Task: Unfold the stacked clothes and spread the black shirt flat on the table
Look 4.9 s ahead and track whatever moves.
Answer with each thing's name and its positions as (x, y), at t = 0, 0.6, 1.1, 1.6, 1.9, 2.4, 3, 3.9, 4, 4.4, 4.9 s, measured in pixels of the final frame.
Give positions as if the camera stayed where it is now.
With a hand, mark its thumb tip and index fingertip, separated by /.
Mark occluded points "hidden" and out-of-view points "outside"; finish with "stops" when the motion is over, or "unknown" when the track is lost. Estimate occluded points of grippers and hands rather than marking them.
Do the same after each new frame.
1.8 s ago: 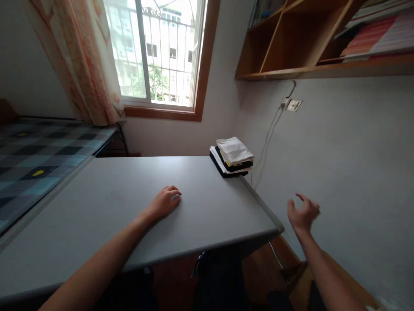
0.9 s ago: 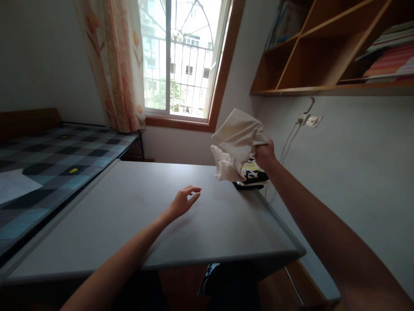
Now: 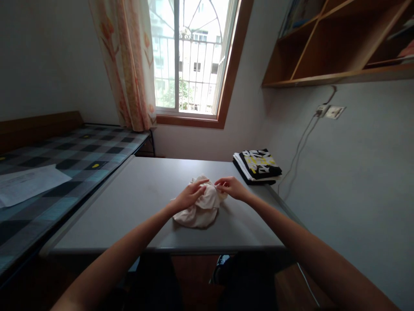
cream shirt: (201, 206) (210, 192) (205, 200) (199, 186) (197, 171) (155, 152) (142, 171) (130, 178) stops
black shirt with white and yellow print: (260, 161) (260, 161) (260, 161) (260, 161) (260, 161) (260, 161) (260, 162) (191, 185) (192, 188) (197, 189) (205, 202)
left hand: (207, 189)/(210, 184) (175, 199)/(184, 191) (168, 187)/(167, 191) (162, 176)/(154, 181) (176, 141)/(172, 149) (148, 112)/(134, 106) (144, 188)/(146, 178) unknown
right hand: (215, 187)/(213, 186) (253, 170)/(253, 172) (246, 195)/(240, 191) (243, 165)/(241, 163) (236, 129)/(237, 132) (219, 151)/(219, 150) (251, 169)/(258, 163) (203, 176)/(202, 175) (200, 180)/(198, 181) (207, 179)/(209, 181) (205, 187)/(206, 188)

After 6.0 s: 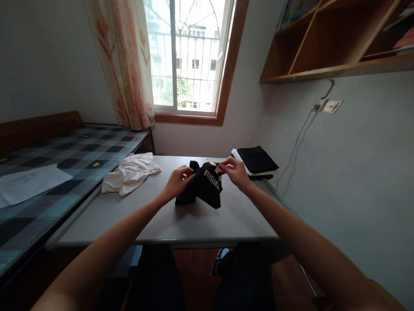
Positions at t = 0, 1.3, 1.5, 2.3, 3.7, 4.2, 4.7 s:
black shirt with white and yellow print: (202, 184) (191, 192) (198, 194) (191, 192) (140, 174) (128, 175) (128, 175)
black trousers: (257, 159) (257, 159) (257, 159) (257, 159) (239, 157) (181, 176) (189, 189)
left hand: (196, 175)/(194, 176) (169, 158)/(166, 162) (174, 180)/(170, 177) (197, 170)/(191, 157) (144, 161)/(142, 162) unknown
right hand: (217, 164)/(222, 166) (223, 182)/(223, 184) (229, 172)/(229, 174) (204, 145)/(203, 149) (247, 145)/(245, 143) (199, 163)/(197, 157) (201, 170)/(202, 171)

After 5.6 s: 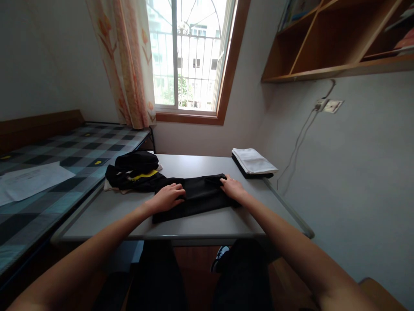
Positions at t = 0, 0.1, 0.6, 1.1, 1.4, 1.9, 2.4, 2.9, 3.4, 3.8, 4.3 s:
black trousers: (197, 196) (197, 195) (197, 187) (197, 189) (206, 189) (208, 203) (219, 207) (226, 203) (142, 155) (130, 165) (127, 167)
white garment: (254, 161) (254, 161) (254, 161) (254, 161) (254, 161) (254, 161) (254, 161) (254, 161) (254, 161) (255, 159) (244, 147)
left hand: (184, 200)/(185, 198) (180, 195)/(180, 194) (143, 172)/(139, 174) (148, 158)/(145, 158) (197, 185)/(197, 183) (205, 182)/(210, 181) (210, 181)/(212, 181) (207, 176)/(201, 164) (154, 170)/(153, 152) (155, 179)/(156, 166) (173, 160)/(170, 159)
right hand: (222, 186)/(219, 182) (225, 186)/(224, 184) (248, 175)/(250, 166) (218, 180)/(221, 183) (215, 144)/(216, 149) (230, 145)/(234, 144) (215, 167)/(211, 169) (210, 159)/(208, 156) (245, 165)/(246, 156) (250, 173)/(250, 168) (253, 132)/(250, 135)

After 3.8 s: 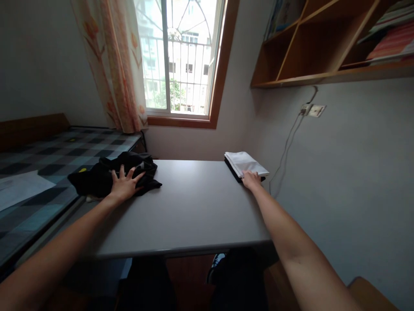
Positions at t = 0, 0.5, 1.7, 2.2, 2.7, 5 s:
black trousers: (113, 175) (103, 180) (103, 180) (103, 180) (103, 180) hidden
white garment: (246, 164) (234, 155) (178, 209) (178, 176) (185, 207) hidden
black shirt with pink lettering: (234, 173) (234, 173) (234, 173) (234, 173) (234, 173) (244, 168)
left hand: (144, 186)/(145, 173) (163, 167)/(160, 166) (186, 201)/(187, 189) (147, 170)/(148, 173) (165, 215)/(170, 202) unknown
right hand: (243, 177)/(243, 171) (244, 136)/(241, 139) (199, 193)/(199, 192) (240, 159)/(240, 163) (217, 188)/(212, 184) (238, 174)/(237, 172)

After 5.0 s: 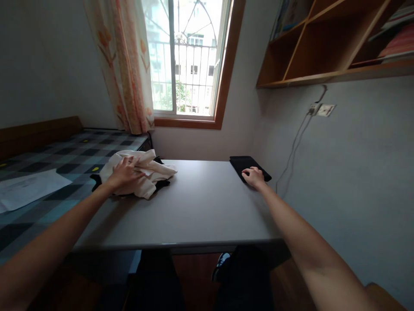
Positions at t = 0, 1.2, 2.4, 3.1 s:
black shirt with pink lettering: (249, 168) (224, 171) (215, 197) (211, 194)
right hand: (243, 174)/(242, 172) (253, 156)/(247, 158) (278, 185)/(278, 181) (246, 181)/(245, 179)

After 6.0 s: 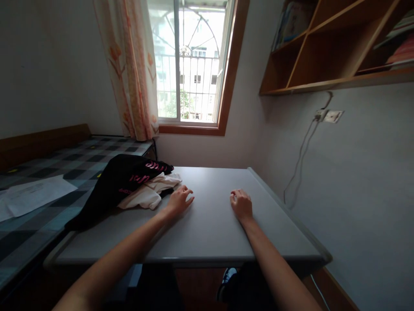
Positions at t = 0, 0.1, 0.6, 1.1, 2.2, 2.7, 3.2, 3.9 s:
left hand: (193, 196)/(192, 193) (196, 201)/(196, 194) (199, 209)/(195, 195) (198, 210)/(196, 196) unknown
right hand: (233, 195)/(230, 194) (233, 194)/(232, 190) (221, 200)/(225, 191) unknown

